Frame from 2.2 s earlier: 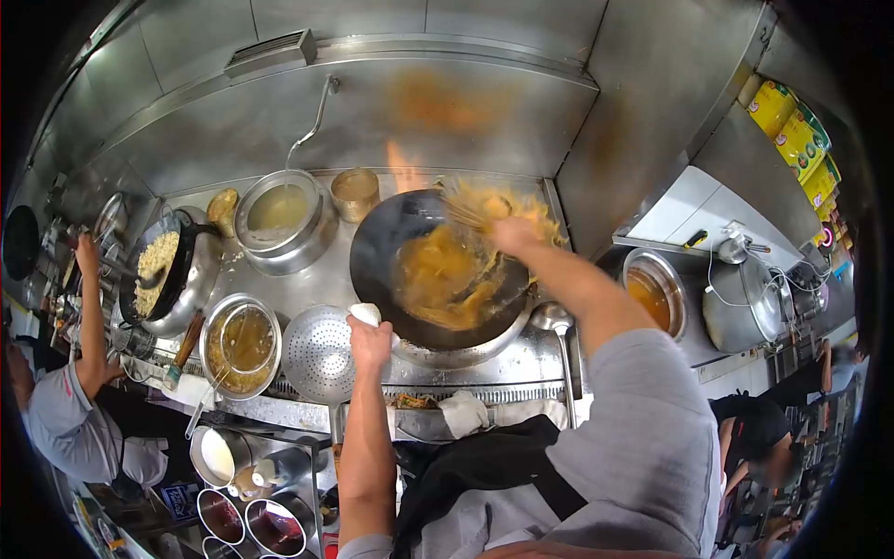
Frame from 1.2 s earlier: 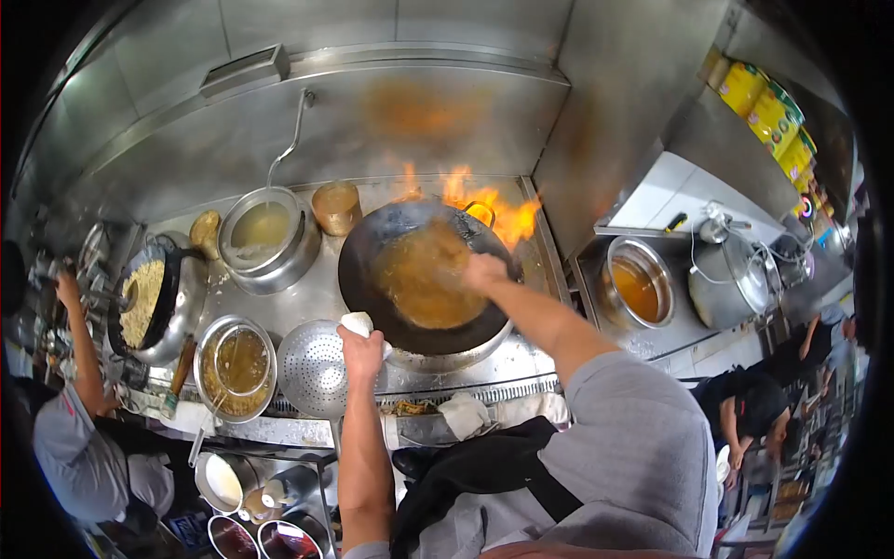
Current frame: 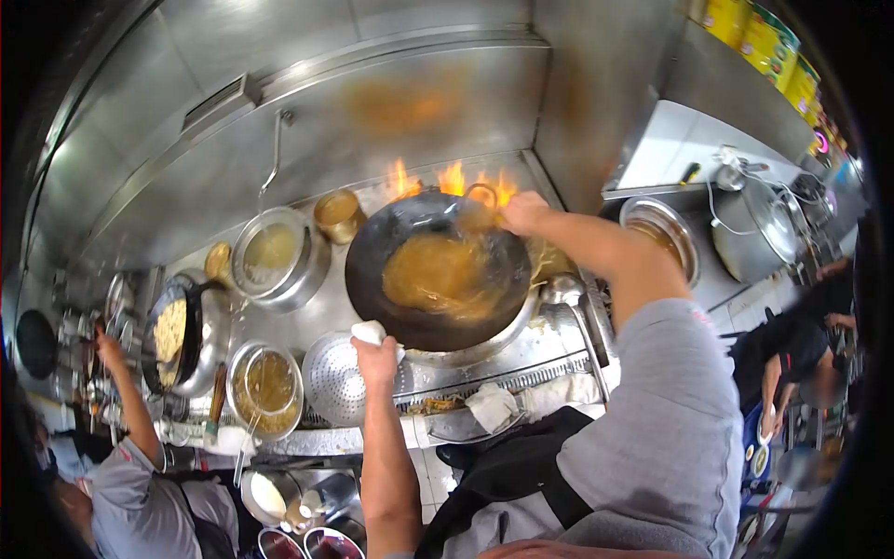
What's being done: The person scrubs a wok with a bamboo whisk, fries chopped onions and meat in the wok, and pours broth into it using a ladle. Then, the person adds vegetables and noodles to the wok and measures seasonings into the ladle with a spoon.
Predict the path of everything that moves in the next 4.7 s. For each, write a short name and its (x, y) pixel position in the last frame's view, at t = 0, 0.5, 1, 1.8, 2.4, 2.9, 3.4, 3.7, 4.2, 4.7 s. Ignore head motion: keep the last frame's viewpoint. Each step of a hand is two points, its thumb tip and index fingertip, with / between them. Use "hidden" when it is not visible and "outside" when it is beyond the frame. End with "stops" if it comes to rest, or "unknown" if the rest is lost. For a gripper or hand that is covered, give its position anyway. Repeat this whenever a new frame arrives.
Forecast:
bamboo whisk: (485, 218) (399, 264) (404, 290) (459, 307) (457, 300) (494, 241) (491, 235) (451, 257) (421, 327) (407, 248)
small white cloth: (369, 333) (368, 332) (371, 336) (375, 339) (381, 342) (407, 351) stops
left hand: (387, 340)/(362, 334) (385, 332)/(364, 338) (392, 336)/(364, 342) (394, 343)/(367, 343) (397, 344)/(385, 340) (423, 353)/(409, 351) (421, 350)/(419, 349) (418, 349)/(409, 348) (428, 344)/(412, 350) (425, 353)/(419, 351)
right hand: (504, 226)/(510, 218) (412, 275)/(419, 264) (423, 290)/(429, 289) (484, 309)/(490, 301) (482, 309)/(482, 293) (512, 256)/(510, 236) (513, 247)/(511, 227) (471, 269)/(470, 252) (437, 328)/(445, 319) (428, 268)/(438, 257)

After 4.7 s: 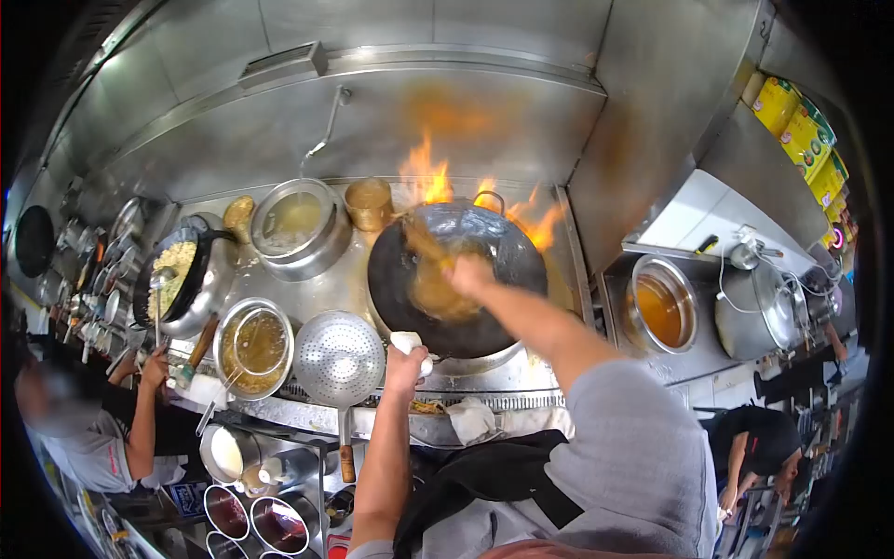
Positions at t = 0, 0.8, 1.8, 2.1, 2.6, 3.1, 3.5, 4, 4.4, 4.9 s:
black wok: (457, 279) (457, 278) (476, 279) (514, 290) (447, 277) (454, 270) stops
bamboo whisk: (432, 249) (429, 310) (590, 366) (560, 324) (597, 218) (487, 279) (423, 279) (584, 257) (542, 396) (536, 401)
small white cloth: (407, 342) (400, 338) (444, 322) (473, 404) (404, 344) (437, 349) (431, 348) (383, 407) (380, 420) (380, 420)
left hand: (426, 350)/(421, 347) (420, 346)/(416, 344) (470, 348)/(439, 330) (487, 417)/(463, 379) (420, 351)/(410, 351) (452, 350)/(442, 349) (445, 349)/(440, 348) (389, 423)/(377, 401) (385, 440)/(356, 417) outside
right hand: (447, 272)/(458, 265) (446, 322)/(451, 315) (618, 384)/(605, 380) (578, 330)/(565, 336) (593, 233)/(593, 220) (495, 284)/(504, 272) (435, 302)/(440, 285) (584, 275)/(591, 265) (549, 406)/(547, 398) (497, 456)/(475, 446)

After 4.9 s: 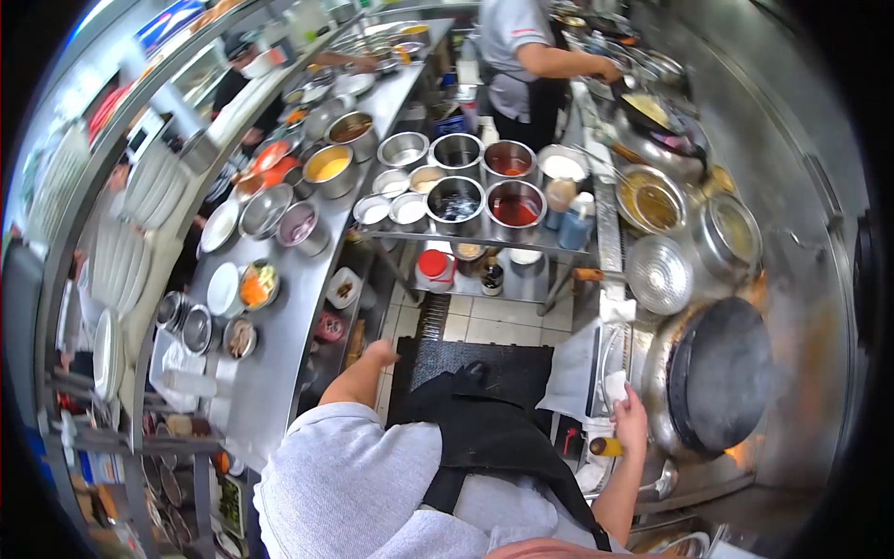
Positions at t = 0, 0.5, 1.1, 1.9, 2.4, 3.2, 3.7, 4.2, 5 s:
long steel ladle: (659, 484) hidden hidden (613, 492) (655, 549) outside (706, 473) (692, 444) (641, 345)
small steel bowl: (240, 338) (240, 338) (248, 345) (534, 340) (636, 363) (661, 275) stops
sliced meat pieces: (240, 338) (240, 338) (247, 345) (534, 341) (635, 363) (659, 278) stops
left hand: (396, 358)/(388, 344) (278, 328)/(279, 322) (236, 351)/(236, 345) (514, 323)/(522, 316) (624, 357)/(627, 345) (647, 284)/(646, 281) (691, 344)/(699, 345) (598, 318)/(600, 317) (384, 299)/(387, 293)
right hand: (616, 404)/(625, 384) (428, 393)/(427, 378) (433, 326)/(439, 316) (552, 500)/(552, 498) (559, 548)/(576, 539) (632, 553)/outside (684, 473)/(695, 481) (623, 466)/(660, 465) (569, 398)/(583, 379)

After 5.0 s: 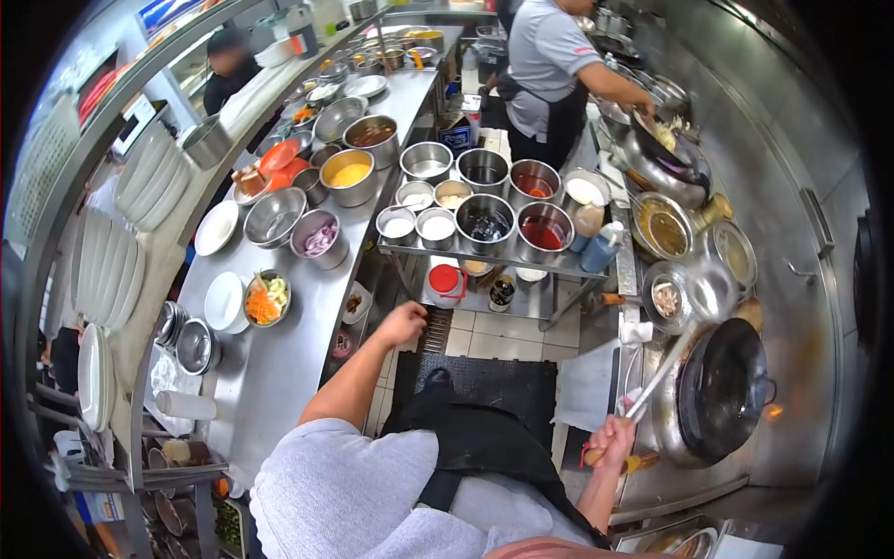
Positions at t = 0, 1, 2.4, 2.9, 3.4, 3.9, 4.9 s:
long steel ladle: (666, 366) (336, 254) (637, 356) (712, 423) (715, 429) (723, 386) (684, 557)
portion of chopped red onion: hidden hidden (666, 263) (728, 398) (728, 390) (720, 370) (712, 393)
left hand: (422, 323)/(424, 316) (310, 223)/(304, 225) (488, 273)/(490, 285) (562, 354)/(556, 359) (652, 309)/(648, 310) (660, 294)/(655, 293) (671, 295)/(673, 292)
right hand: (618, 418)/(627, 400) (350, 306)/(361, 271) (580, 448)/(600, 416) (658, 460)/(688, 452) (667, 456)/(693, 451) (675, 421)/(702, 414) (642, 549)/outside

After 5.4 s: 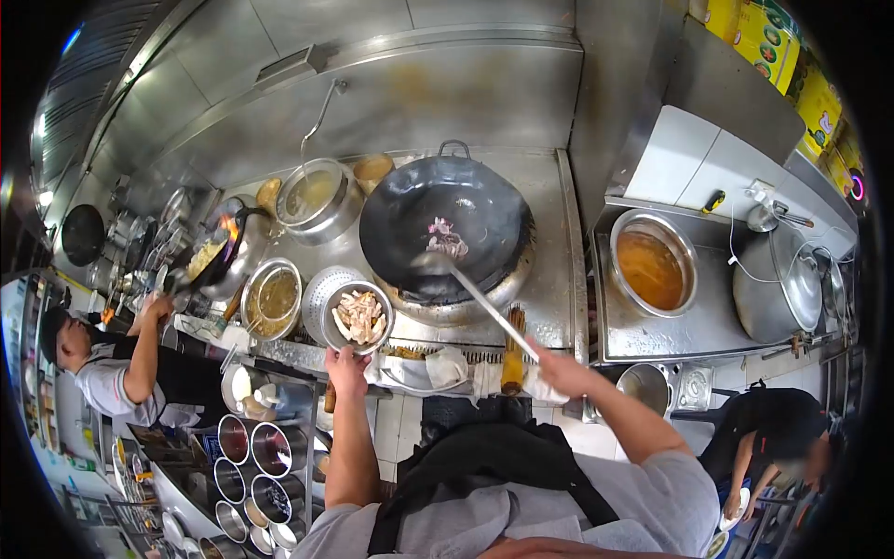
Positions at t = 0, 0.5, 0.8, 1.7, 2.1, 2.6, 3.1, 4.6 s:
long steel ladle: (482, 302) (446, 274) (446, 301) (465, 271) (476, 279) (514, 285) (439, 253) (270, 495)
small steel bowl: (358, 317) (357, 363) (349, 381) (379, 351) (379, 255) (397, 198) (294, 372) outside
sliced meat pieces: (359, 317) (371, 355) (366, 370) (401, 342) (426, 296) (453, 246) stops
portion of chopped red onion: (446, 239) (428, 237) (419, 272) (435, 242) (426, 242) stops
left hand: (350, 346)/(344, 337) (350, 382)/(347, 377) (344, 399)/(343, 394) (363, 361)/(361, 361) (378, 274)/(375, 267) (383, 229)/(381, 223) (294, 399)/(291, 398) outside
right hand: (544, 373)/(530, 335) (475, 337)/(476, 297) (497, 367)/(489, 322) (474, 345)/(487, 308) (498, 361)/(504, 320) (565, 369)/(564, 331) (482, 316)/(476, 286) (307, 510)/(291, 487)

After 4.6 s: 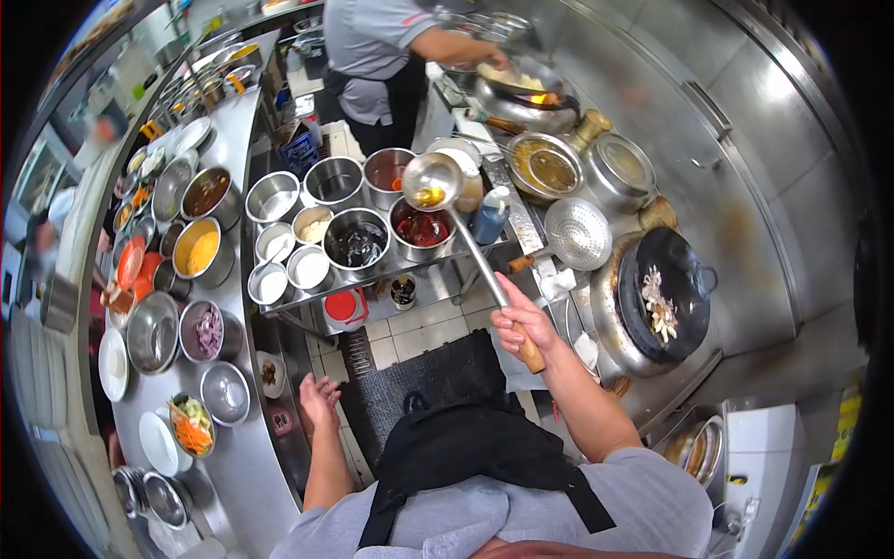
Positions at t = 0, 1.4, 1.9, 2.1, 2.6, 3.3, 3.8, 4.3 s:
black wok: (668, 296) (675, 297) (668, 306) (673, 306) (673, 301) (679, 318) stops
small white cloth: (557, 285) (557, 285) (557, 285) (557, 285) (557, 285) (557, 285) (569, 298) (575, 309)
long steel ladle: (475, 254) (679, 355) (697, 412) (663, 473) (582, 548) (578, 532) (572, 534) (575, 542)
left hand: (307, 379)/(312, 373) (666, 323)/(672, 319) (668, 329)/(663, 319) (669, 326)/(662, 315) (653, 331)/(644, 321) (629, 341)/(647, 332) (584, 337)/(601, 323) (520, 320)/(533, 302)
right hand: (505, 310)/(496, 276) (652, 391)/(675, 376) (639, 457)/(673, 445) (596, 499)/(630, 499) (554, 547)/(557, 545) (554, 526)/(562, 532) (549, 538)/(563, 537) (541, 554)/(557, 550)

